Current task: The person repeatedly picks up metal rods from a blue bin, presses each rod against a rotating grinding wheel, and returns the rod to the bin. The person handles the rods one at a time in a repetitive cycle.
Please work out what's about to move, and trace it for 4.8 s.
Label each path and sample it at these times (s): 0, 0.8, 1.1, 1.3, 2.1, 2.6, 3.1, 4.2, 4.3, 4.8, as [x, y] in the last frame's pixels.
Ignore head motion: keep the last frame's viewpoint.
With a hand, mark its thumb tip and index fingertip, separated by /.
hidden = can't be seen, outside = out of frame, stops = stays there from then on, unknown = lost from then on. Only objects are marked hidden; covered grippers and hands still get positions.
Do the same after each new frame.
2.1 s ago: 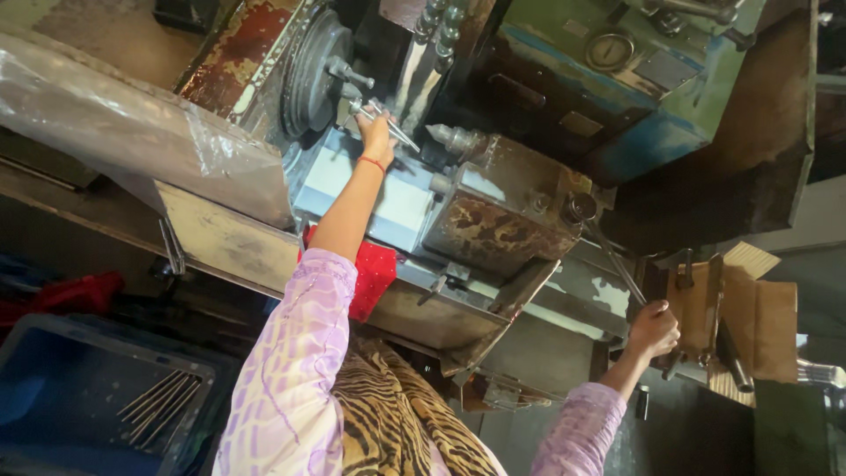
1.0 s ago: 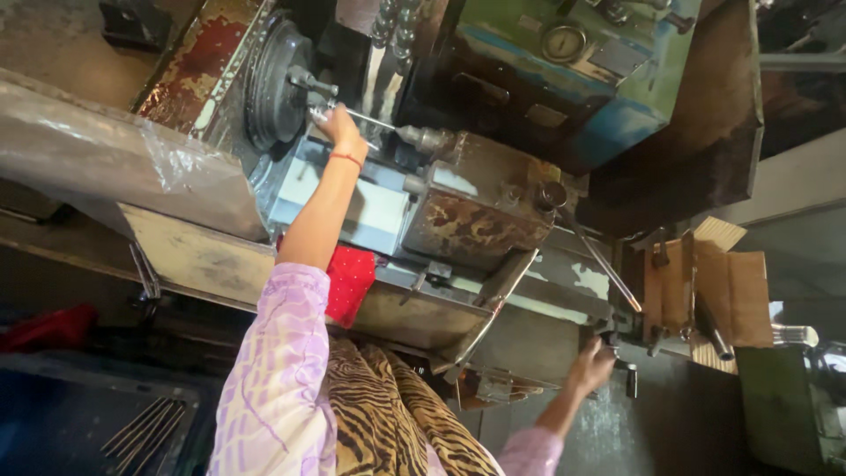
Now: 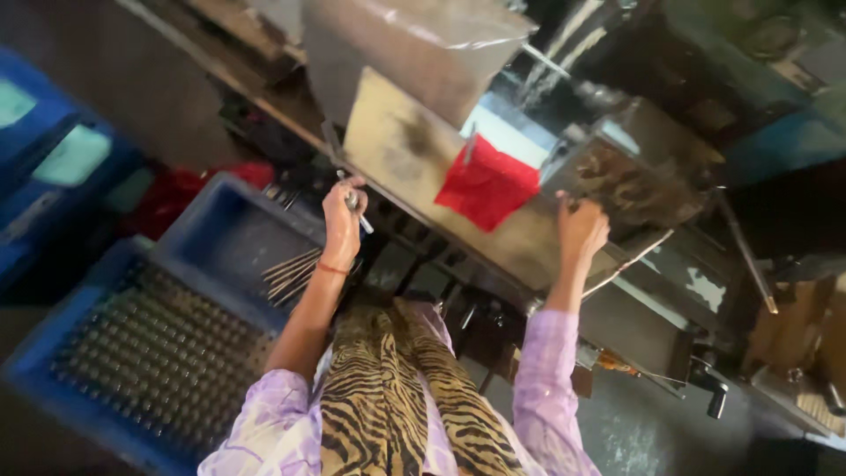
steel rod: [358, 214] [295, 276] [294, 287] [297, 277] [312, 296] [321, 325] [321, 340] [322, 332] [327, 333] [309, 367]
small metal drive clamp: [352, 198] [272, 265] [263, 269] [260, 281] [272, 297] [294, 319] [285, 326] [342, 290] [344, 296] [322, 328]
small steel snap gauge: [571, 202] [346, 255] [346, 256] [347, 280] [349, 305] [361, 312] [374, 318] [585, 213] stops
small metal key wrench: hidden hidden hidden hidden hidden hidden hidden [400, 296] [390, 298] [377, 323]
left hand: [347, 183]/[360, 183] [277, 268]/[281, 253] [269, 268]/[268, 257] [243, 256]/[244, 263] [263, 272]/[263, 286] [295, 285]/[287, 298] [290, 303]/[287, 308] [336, 286]/[349, 289] [342, 294]/[354, 301] [334, 331]/[329, 344]
right hand: [559, 194]/[575, 206] [298, 276]/[304, 285] [298, 274]/[303, 290] [314, 300]/[316, 302] [316, 327]/[327, 326] [342, 331]/[345, 334] [366, 321]/[364, 337] [406, 307]/[400, 304] [378, 321]/[372, 320] [360, 347]/[362, 343]

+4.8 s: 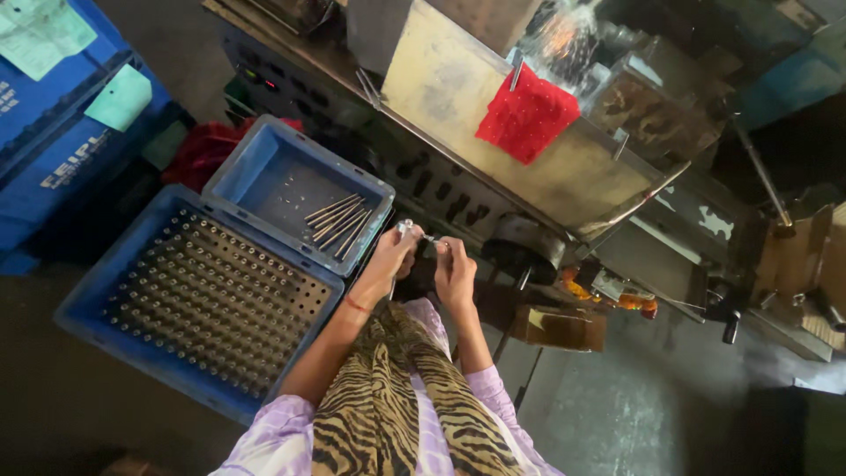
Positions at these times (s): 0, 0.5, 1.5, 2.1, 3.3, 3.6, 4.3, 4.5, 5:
steel rod: [397, 264] [399, 249] [403, 239] [460, 134] [575, 40] [573, 34] [572, 30] [570, 32] [576, 25]
small metal drive clamp: [406, 229] [401, 237] [413, 199] [468, 125] hidden hidden hidden hidden outside
small metal key wrench: [436, 243] [436, 247] [484, 236] [658, 199] [601, 158] stops
left hand: [417, 231]/[413, 243] [420, 241]/[412, 247] [422, 202]/[419, 213] [478, 136]/[467, 119] outside outside outside outside outside
right hand: [442, 244]/[442, 242] [439, 249]/[436, 249] [481, 226]/[476, 234] [665, 176]/[659, 182] [807, 176]/[791, 197] [808, 176]/[790, 196] [810, 177]/[790, 195] [811, 176]/[789, 196] [797, 183]/[782, 200]

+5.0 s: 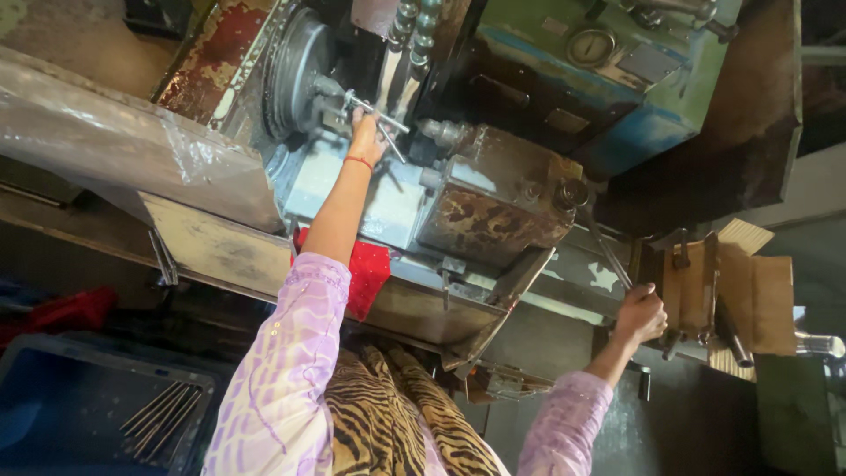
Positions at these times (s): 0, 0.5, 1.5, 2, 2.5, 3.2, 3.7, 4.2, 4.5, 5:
steel rod: [387, 138] [399, 114] [380, 108] [382, 109] [372, 116] [372, 116] hidden hidden hidden hidden
steel rod: [378, 114] [410, 118] [371, 112] [371, 122] [343, 217] [249, 361] [208, 460] outside outside outside
small metal drive clamp: [360, 114] [376, 82] [353, 95] [352, 97] [335, 126] hidden hidden hidden hidden hidden
small metal drive clamp: [349, 99] [393, 85] [340, 100] [338, 105] [336, 169] [221, 354] [175, 443] outside outside outside
small steel snap gauge: [453, 264] [453, 264] [453, 264] [453, 264] [453, 264] [386, 296] [255, 408] [238, 430] [256, 435] [258, 455]
long steel tailstock lever: [609, 253] [613, 247] [612, 252] [622, 264] stops
left hand: [381, 102]/[369, 89] [411, 95]/[394, 76] [381, 97]/[352, 83] [371, 92]/[349, 89] [357, 179]/[355, 195] [211, 332]/[212, 318] [181, 450]/[185, 434] [140, 445]/[139, 438] outside outside/[107, 473]
right hand: [653, 278]/[646, 291] [666, 270]/[655, 283] [649, 279]/[645, 292] [622, 335]/[635, 342] [521, 391]/[510, 404] [373, 323]/[364, 313] [208, 445]/[225, 457] [209, 470]/outside outside outside

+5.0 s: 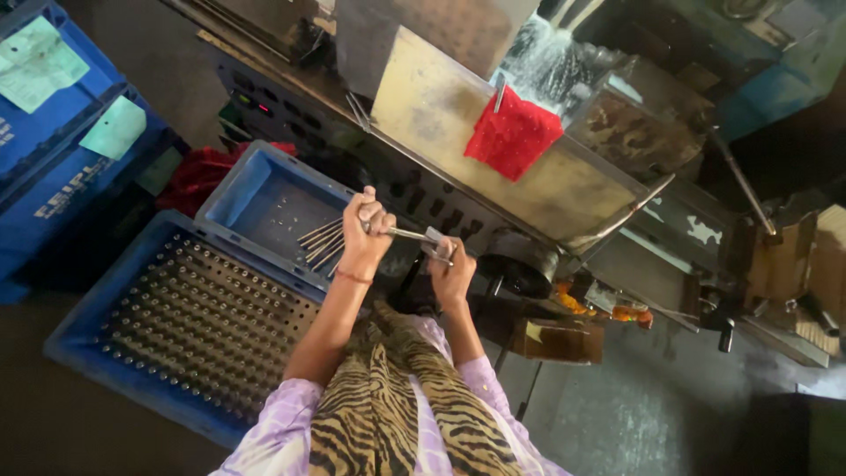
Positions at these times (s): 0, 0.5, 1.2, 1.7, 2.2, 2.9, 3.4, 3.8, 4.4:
steel rod: [402, 233] [416, 248] [421, 193] [460, 224] [437, 239] [486, 256] [528, 277] [512, 292] [511, 288]
small metal drive clamp: [366, 217] [402, 227] [380, 187] [467, 211] [439, 231] [488, 249] [524, 268] [500, 276] [491, 273]
small steel snap gauge: [438, 245] [426, 251] [554, 209] [607, 163] hidden hidden hidden hidden hidden
small metal key wrench: hidden hidden hidden hidden [462, 246] [504, 264] hidden hidden hidden
left hand: [373, 196]/[369, 192] [416, 235]/[414, 227] [388, 168]/[394, 167] [482, 216]/[472, 215] [462, 227]/[449, 246] [507, 249]/[499, 265] [539, 258]/[536, 275] [511, 264]/[513, 279] [499, 261]/[502, 263]
right hand: [442, 240]/[439, 245] [420, 243]/[422, 262] [585, 198]/[569, 199] [612, 166]/[616, 163] [487, 240]/[474, 249] [530, 267]/[523, 260] [627, 295]/[616, 291] [615, 295]/[616, 293] [618, 291]/[617, 292]

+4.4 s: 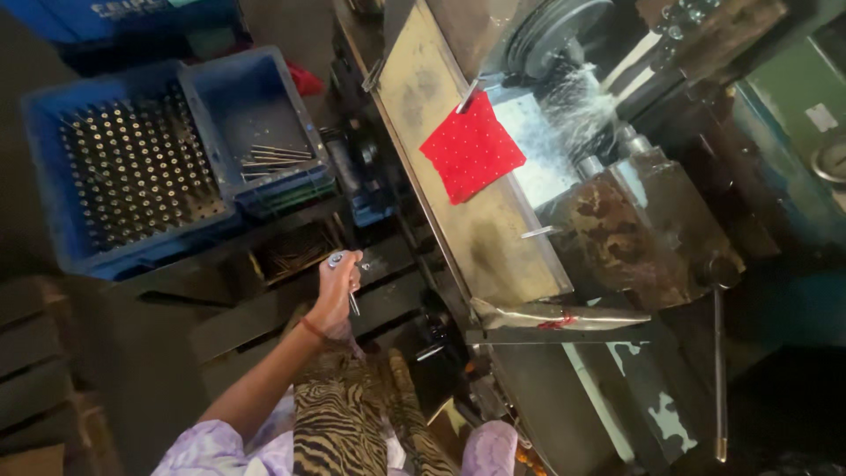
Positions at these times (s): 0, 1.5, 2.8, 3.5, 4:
steel rod: [348, 291] [373, 244] [209, 150] hidden hidden
small metal drive clamp: [337, 260] [377, 238] [220, 116] [312, 106] [299, 170]
small metal key wrench: hidden hidden [231, 125] [316, 136] [306, 194]
left hand: [355, 255]/[358, 261] [399, 239]/[386, 254] [232, 109]/[236, 128] [242, 151]/[250, 151] [180, 173]/[182, 181]
right hand: [509, 410]/[509, 412] [483, 398]/[483, 408] [227, 120]/[235, 115] [309, 128]/[322, 132] [298, 183]/[311, 190]

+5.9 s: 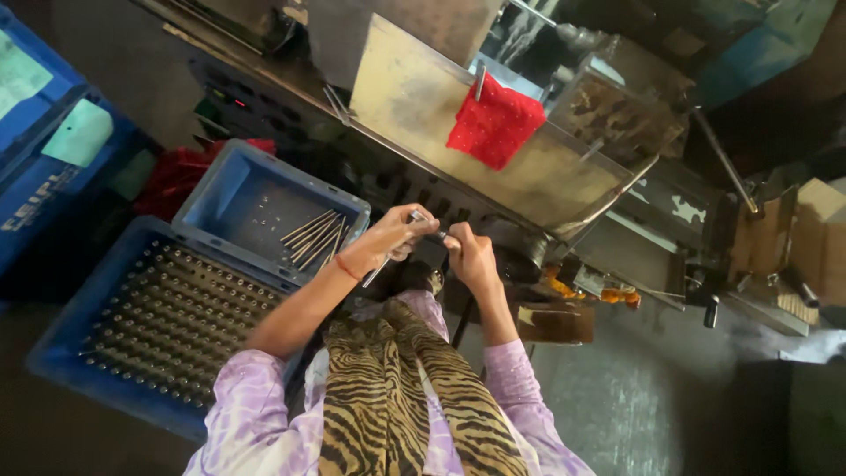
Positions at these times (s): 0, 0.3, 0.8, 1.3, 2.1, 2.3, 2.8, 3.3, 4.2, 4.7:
steel rod: [385, 260] [412, 241] [461, 200] [499, 177] [541, 144] [524, 156] [526, 161] [555, 82] [520, 24] [534, 14]
small metal drive clamp: [418, 219] [436, 204] [463, 192] [505, 173] [577, 116] [551, 132] [530, 157] [575, 53] [505, 2] outside
small metal key wrench: [446, 237] [466, 223] [486, 215] [532, 160] [587, 144] [565, 165] [540, 191] hidden hidden hidden
long steel tailstock lever: [727, 161] [727, 161] [727, 161] [727, 161] [727, 161] [727, 161] [727, 161] [727, 161] [706, 164] [705, 173]
left hand: [435, 224]/[429, 228] [461, 210]/[456, 217] [488, 205]/[472, 205] [528, 147]/[515, 158] [585, 112]/[577, 130] [569, 141]/[560, 143] [551, 173]/[538, 163] [594, 41]/[584, 42] outside outside
right hand: [445, 236]/[451, 234] [466, 221]/[468, 217] [480, 218]/[486, 216] [610, 203]/[594, 206] [588, 153]/[594, 151] [553, 169]/[568, 163] [534, 195]/[543, 191] [710, 129]/[713, 148] [756, 172]/[745, 194] [743, 181]/[734, 200]

